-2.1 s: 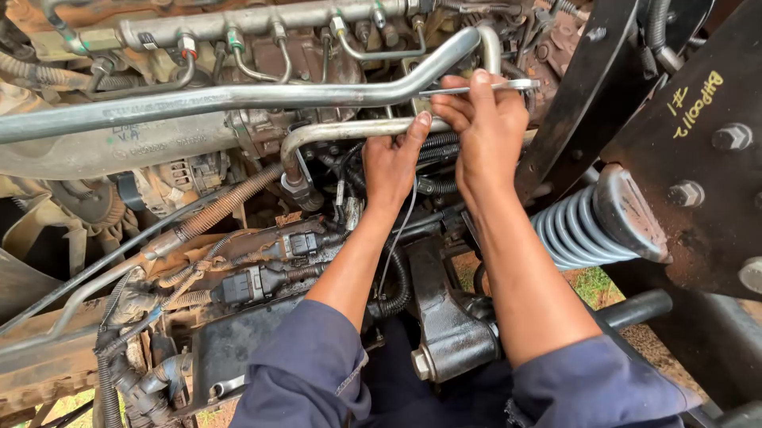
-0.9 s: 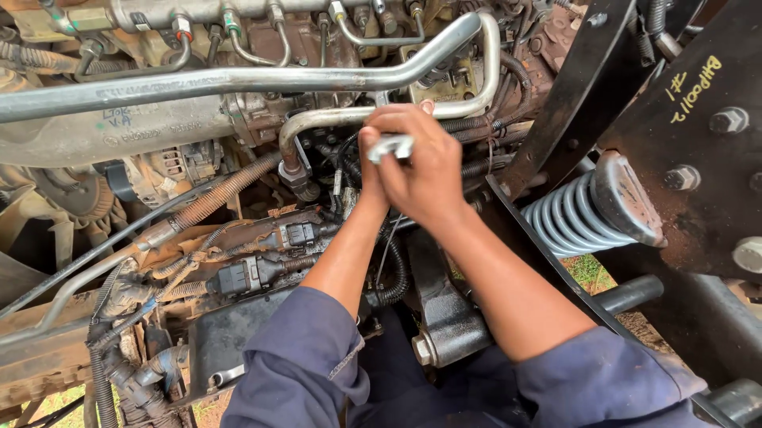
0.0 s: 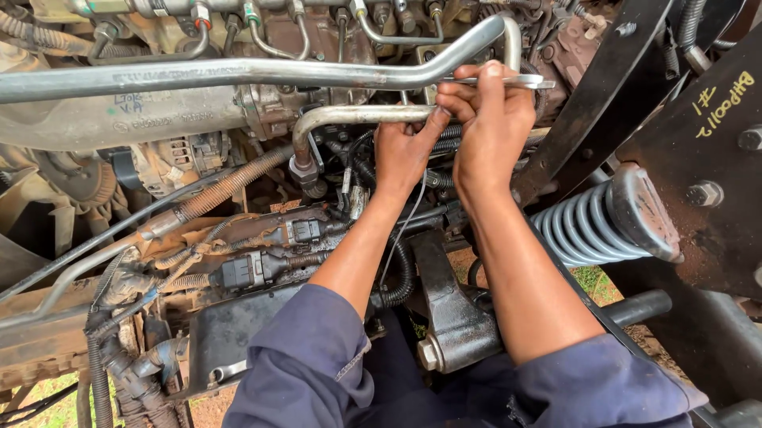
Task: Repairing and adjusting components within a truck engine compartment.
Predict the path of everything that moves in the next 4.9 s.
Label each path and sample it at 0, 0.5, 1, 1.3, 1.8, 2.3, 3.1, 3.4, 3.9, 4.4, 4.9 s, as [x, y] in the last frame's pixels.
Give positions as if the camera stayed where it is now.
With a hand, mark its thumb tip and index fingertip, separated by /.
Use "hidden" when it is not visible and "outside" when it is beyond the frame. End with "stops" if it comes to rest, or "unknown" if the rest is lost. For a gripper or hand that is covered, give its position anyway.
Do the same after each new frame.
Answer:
silver open-ended wrench: [494, 81] [573, 86] [428, 24] [427, 16] [427, 18] [427, 5] [432, 23] [445, 1] [462, 91] [462, 74] [455, 82]
thin metal fuel line with nut: [405, 97] [402, 95] [402, 103] [399, 100] [405, 106] [401, 110] hidden hidden [403, 84] [403, 36] [400, 14]
left hand: [444, 108]/[433, 119] [446, 104]/[431, 119] [452, 120]/[438, 133] [452, 122]/[434, 128] [456, 121]/[429, 140] [455, 132]/[416, 157] [459, 127]/[425, 153] [454, 123]/[438, 126] [461, 119]/[426, 111] [431, 87]/[422, 74] [407, 26]/[411, 51]
right hand: [493, 65]/[480, 68] [598, 59]/[574, 81] [399, 47]/[410, 35] [407, 21]/[411, 12] [398, 25]/[406, 13] [435, 12]/outside [411, 50]/[421, 41] [435, 9]/outside [452, 107]/[461, 90] [441, 76]/[452, 76] [431, 79]/[432, 77]

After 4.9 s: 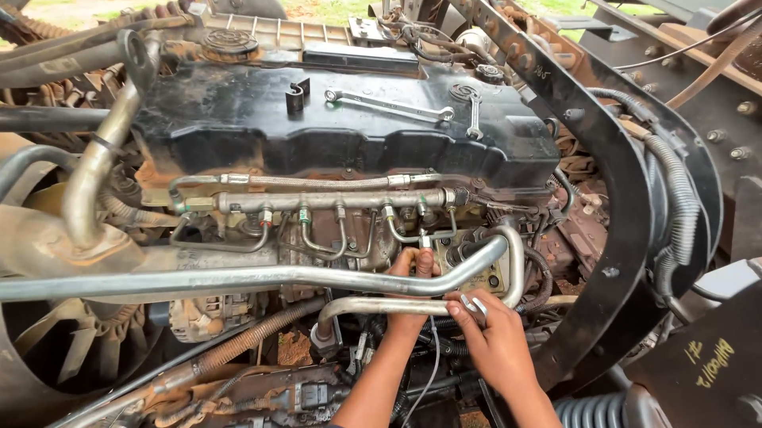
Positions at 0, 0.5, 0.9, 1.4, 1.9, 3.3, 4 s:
silver open-ended wrench: [473, 308] [475, 310] [476, 312] [478, 317] [478, 317] [482, 317] [484, 328]
thin metal fuel line with nut: [425, 241] [428, 246] [429, 251] [431, 253] [429, 252] [433, 256] [434, 267]
left hand: [430, 253]/[433, 266] [432, 256]/[435, 269] [438, 267]/[436, 267] [447, 271]/[434, 270] [421, 251]/[425, 260] [426, 256]/[426, 270] [416, 275]/[422, 274]
right hand: [452, 306]/[453, 299] [452, 305]/[453, 303] [452, 308]/[454, 305] [452, 312]/[453, 305] [453, 312]/[452, 307] [462, 317]/[460, 309] [467, 327]/[467, 319]

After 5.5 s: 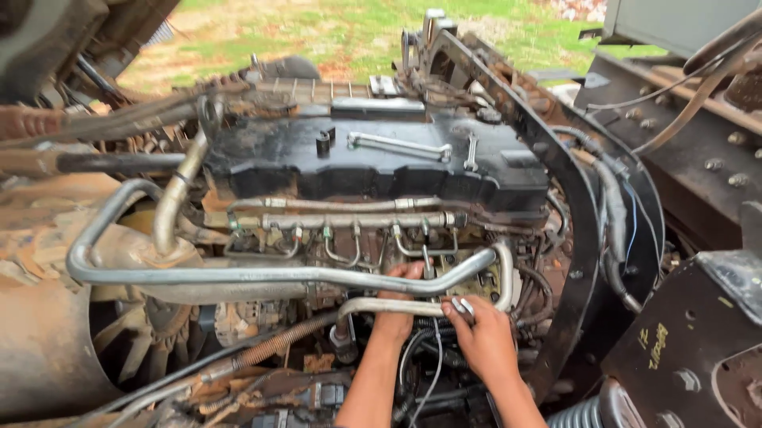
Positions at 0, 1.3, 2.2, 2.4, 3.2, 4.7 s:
thin metal fuel line with nut: [427, 264] [428, 255] [424, 247] [425, 249] stops
left hand: [417, 266]/[422, 268] [424, 254]/[443, 267] [431, 260]/[439, 269] [433, 260]/[438, 264] [421, 255]/[428, 257] [422, 253]/[431, 258]

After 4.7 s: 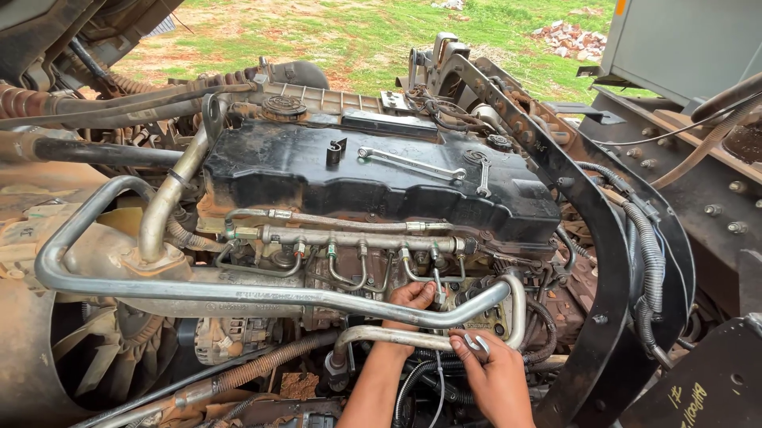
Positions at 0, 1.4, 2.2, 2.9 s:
left hand: [435, 286]/[443, 292] [421, 289]/[427, 291] [448, 302]/[451, 303] [448, 300]/[437, 295]

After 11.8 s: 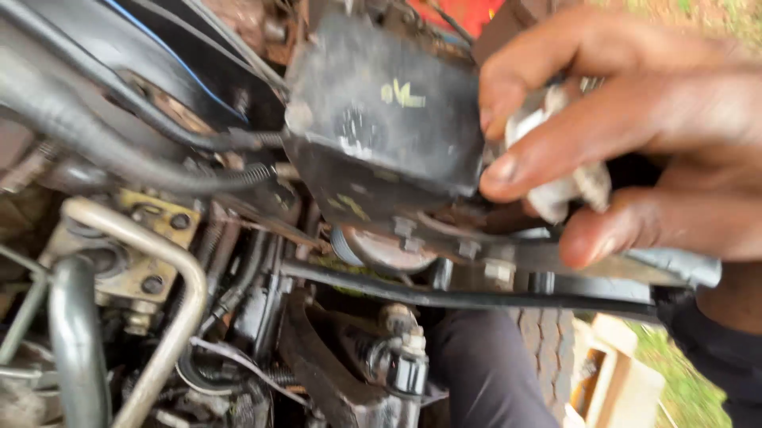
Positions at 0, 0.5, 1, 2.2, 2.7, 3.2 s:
right hand: [588, 274]/[518, 185] [360, 265]/[286, 225] unknown

